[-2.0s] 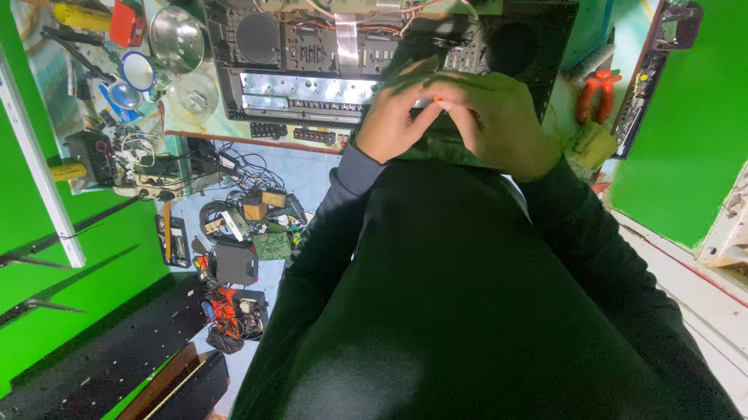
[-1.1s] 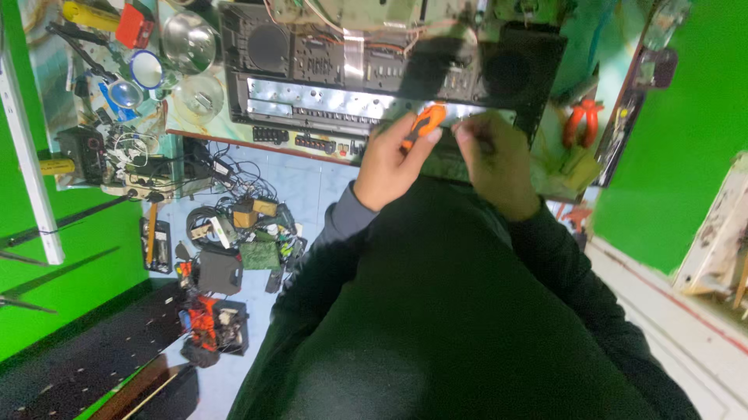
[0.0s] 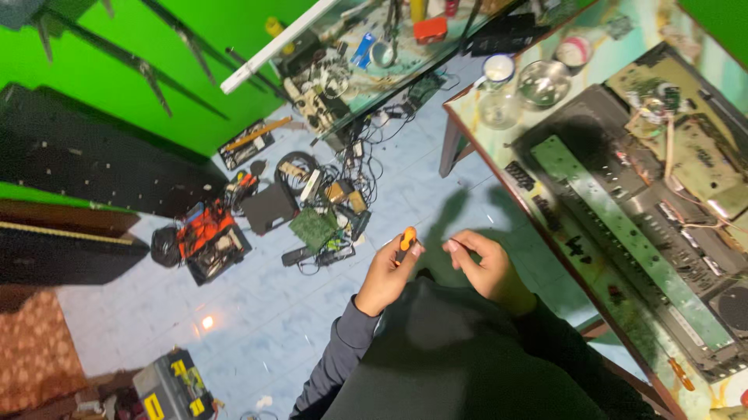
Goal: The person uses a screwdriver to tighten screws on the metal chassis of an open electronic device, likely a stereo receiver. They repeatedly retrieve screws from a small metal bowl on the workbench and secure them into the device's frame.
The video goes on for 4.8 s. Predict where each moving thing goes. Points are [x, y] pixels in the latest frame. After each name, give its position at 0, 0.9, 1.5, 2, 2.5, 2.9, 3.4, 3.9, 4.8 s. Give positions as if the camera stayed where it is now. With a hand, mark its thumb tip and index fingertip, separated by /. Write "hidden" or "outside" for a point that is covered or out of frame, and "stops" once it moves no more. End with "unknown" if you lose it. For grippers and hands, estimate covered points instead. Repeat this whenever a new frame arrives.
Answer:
orange and black screwdriver: [404, 244] [361, 154] [395, 53] outside outside outside [552, 3] [565, 43] [555, 57]
left hand: [417, 250]/[417, 254] [371, 153]/[372, 158] [401, 60]/[398, 64] [432, 8]/[437, 20] outside/[493, 3] outside [546, 5]/[554, 20] [566, 32]/[568, 56] [560, 47]/[560, 73]
right hand: [452, 246]/[449, 251] [429, 116]/[449, 125] [436, 51]/[440, 43] [463, 27]/[464, 33] [513, 36]/[515, 41] [517, 30]/[516, 37] [534, 41]/[533, 48] [543, 60]/[550, 68] [520, 104]/[520, 109]

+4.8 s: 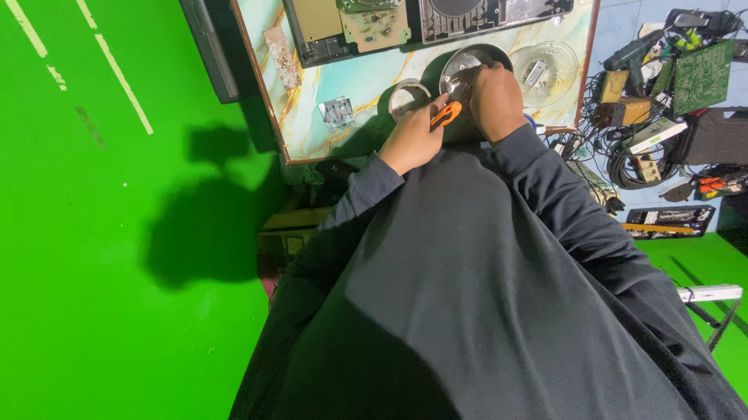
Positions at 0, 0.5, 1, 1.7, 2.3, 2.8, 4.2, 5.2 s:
orange and black screwdriver: [445, 115] [446, 118] [449, 141] [453, 176] [586, 186] outside hidden hidden
left hand: [436, 125]/[445, 93] [439, 128]/[446, 95] [436, 126]/[443, 142] [455, 158]/[457, 168] [574, 163]/[569, 170] outside outside unknown
right hand: [483, 84]/[483, 79] [479, 81]/[481, 68] [480, 134]/[486, 123] [471, 178]/[474, 152] [589, 208]/[605, 182] outside outside unknown

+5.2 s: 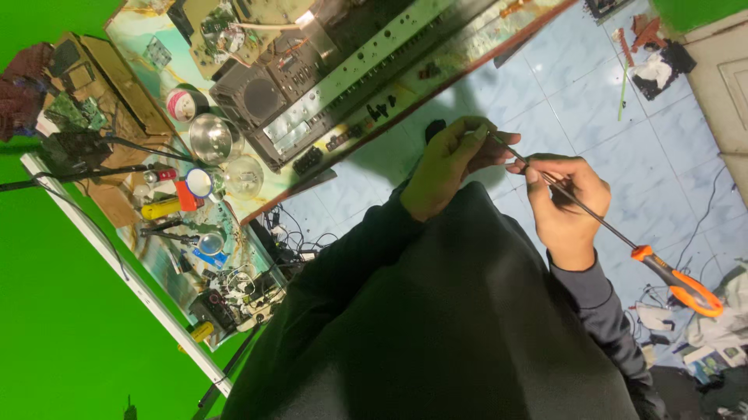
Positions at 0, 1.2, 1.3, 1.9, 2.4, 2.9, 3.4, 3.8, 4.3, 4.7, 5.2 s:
orange and black screwdriver: [629, 244] outside outside outside outside outside outside outside outside outside outside
left hand: [479, 128]/[494, 132] outside outside outside outside outside [448, 34]/outside stops
right hand: [530, 170]/[538, 167] outside outside outside outside outside outside outside outside outside outside

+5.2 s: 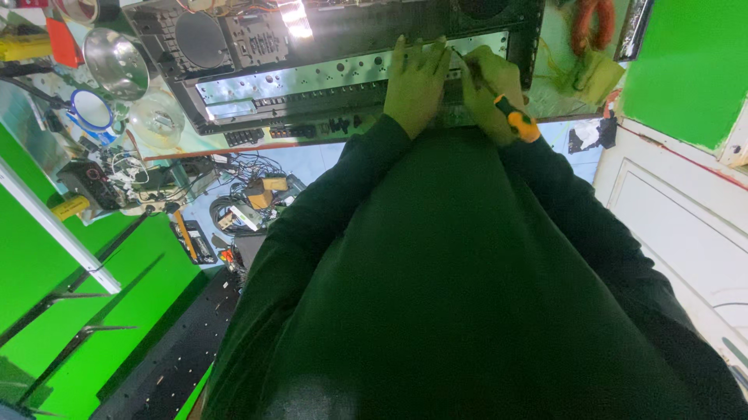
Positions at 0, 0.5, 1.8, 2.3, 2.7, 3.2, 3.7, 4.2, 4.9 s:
orange and black screwdriver: [501, 103] [465, 125] [497, 84] [491, 89] [491, 95] [499, 84] [493, 81] [494, 78] [479, 91]
left hand: [439, 81]/[447, 46] [452, 113]/[461, 64] [484, 86]/[481, 56] [485, 86]/[480, 58] [486, 89]/[483, 64] [488, 87]/[481, 60] [488, 93]/[482, 62] [490, 87]/[483, 64] [475, 84]/[482, 62]
right hand: [462, 63]/[466, 61] [461, 82]/[455, 63] [498, 103]/[506, 75] [498, 104]/[498, 82] [494, 106]/[486, 85] [502, 101]/[492, 79] [495, 100]/[495, 72] [499, 89]/[492, 67] [496, 110]/[479, 92]

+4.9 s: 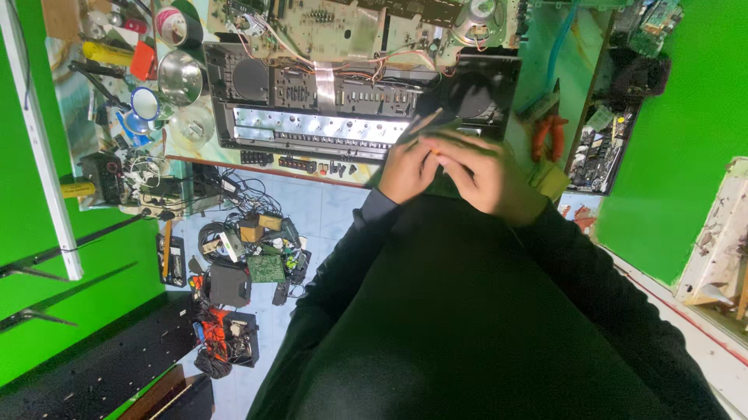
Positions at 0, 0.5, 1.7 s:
orange and black screwdriver: [436, 149] [450, 146] [447, 131]
left hand: [439, 150]/[446, 135] [443, 148]/[449, 133] [443, 140]/[449, 118]
right hand: [440, 158]/[428, 141] [444, 154]/[443, 136] [440, 140]/[446, 124]

